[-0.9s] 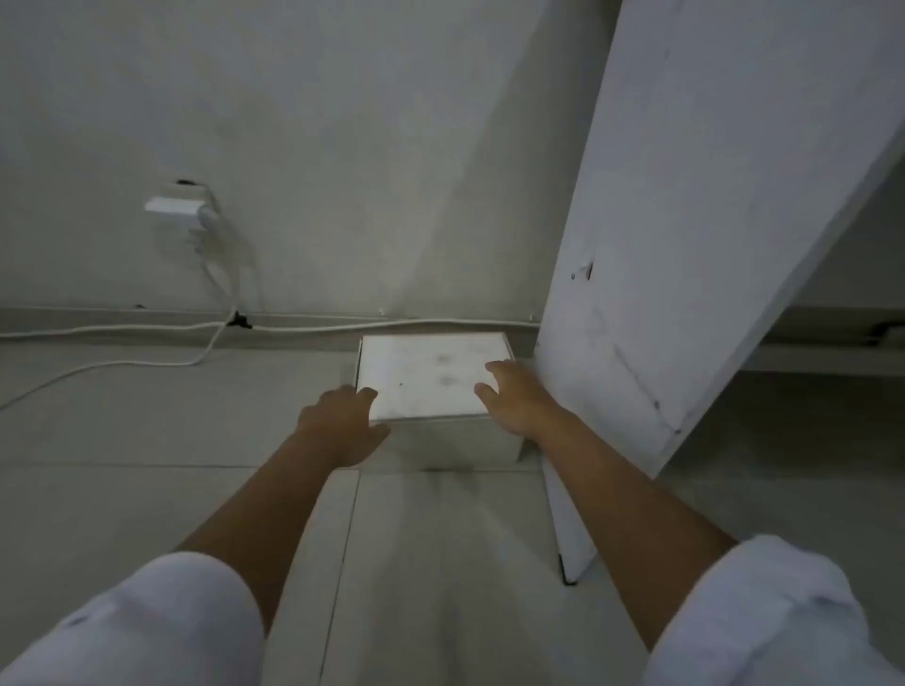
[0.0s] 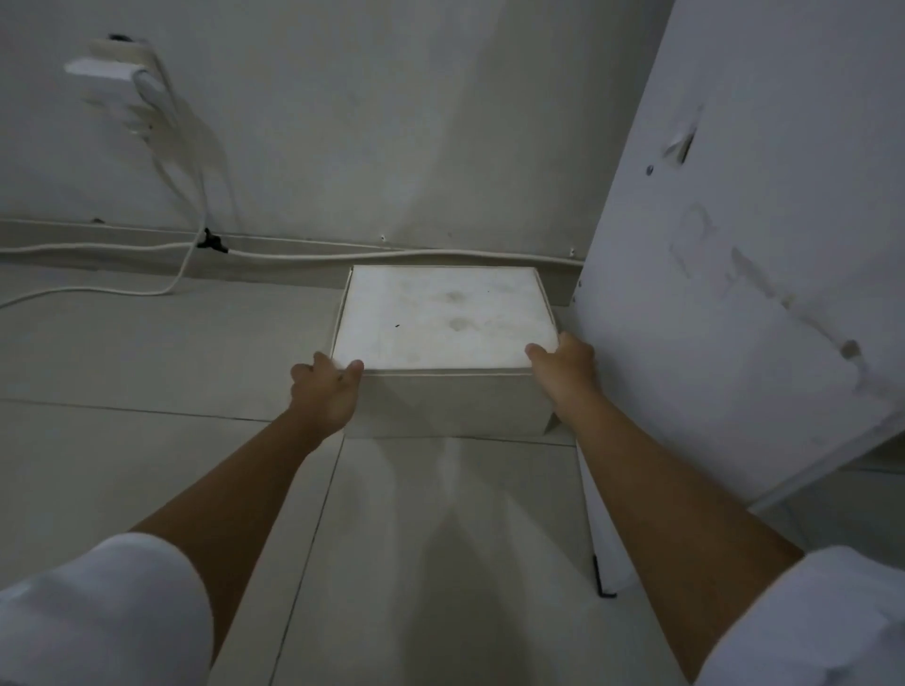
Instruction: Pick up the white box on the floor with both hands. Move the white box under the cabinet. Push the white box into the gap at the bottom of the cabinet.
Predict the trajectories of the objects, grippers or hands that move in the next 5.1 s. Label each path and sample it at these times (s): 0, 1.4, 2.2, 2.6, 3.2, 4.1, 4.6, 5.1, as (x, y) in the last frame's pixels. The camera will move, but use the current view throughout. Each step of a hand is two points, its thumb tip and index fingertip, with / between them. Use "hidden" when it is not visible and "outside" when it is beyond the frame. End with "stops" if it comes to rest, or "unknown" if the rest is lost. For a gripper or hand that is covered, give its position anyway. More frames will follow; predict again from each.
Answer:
white box: (444, 344) (378, 613) outside outside outside outside outside (896, 658)
left hand: (357, 360)/(329, 364) (204, 620)/(207, 548) outside outside outside outside outside outside
right hand: (528, 348)/(548, 351) (501, 608)/(598, 571) outside outside outside outside outside outside

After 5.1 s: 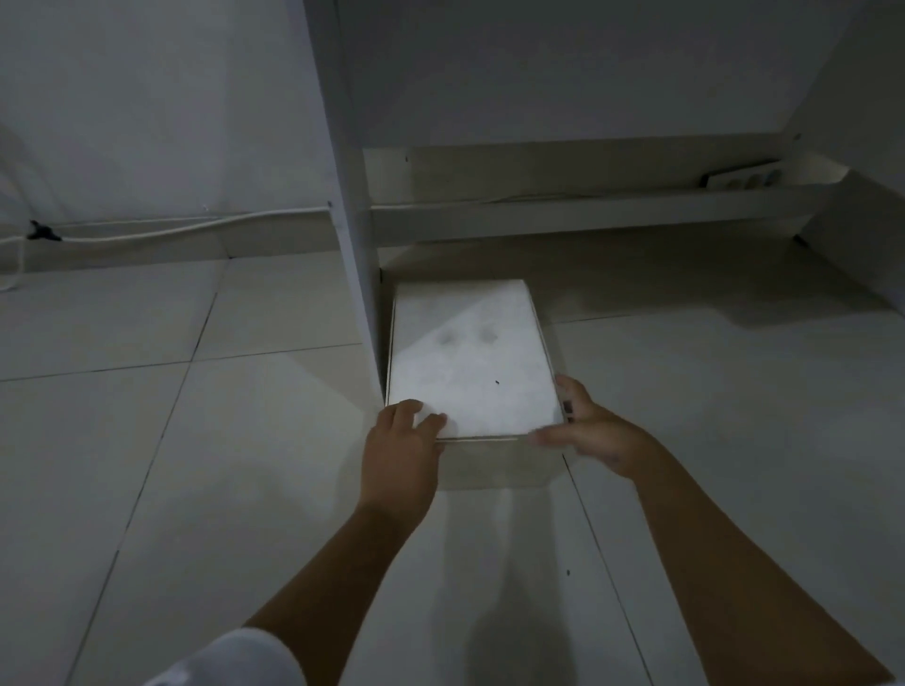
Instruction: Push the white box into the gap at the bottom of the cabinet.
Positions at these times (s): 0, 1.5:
white box: (471, 376) (443, 308)
left hand: (433, 478)/(437, 448) (440, 378)/(425, 334)
right hand: (528, 439)/(545, 379) (504, 353)/(511, 320)

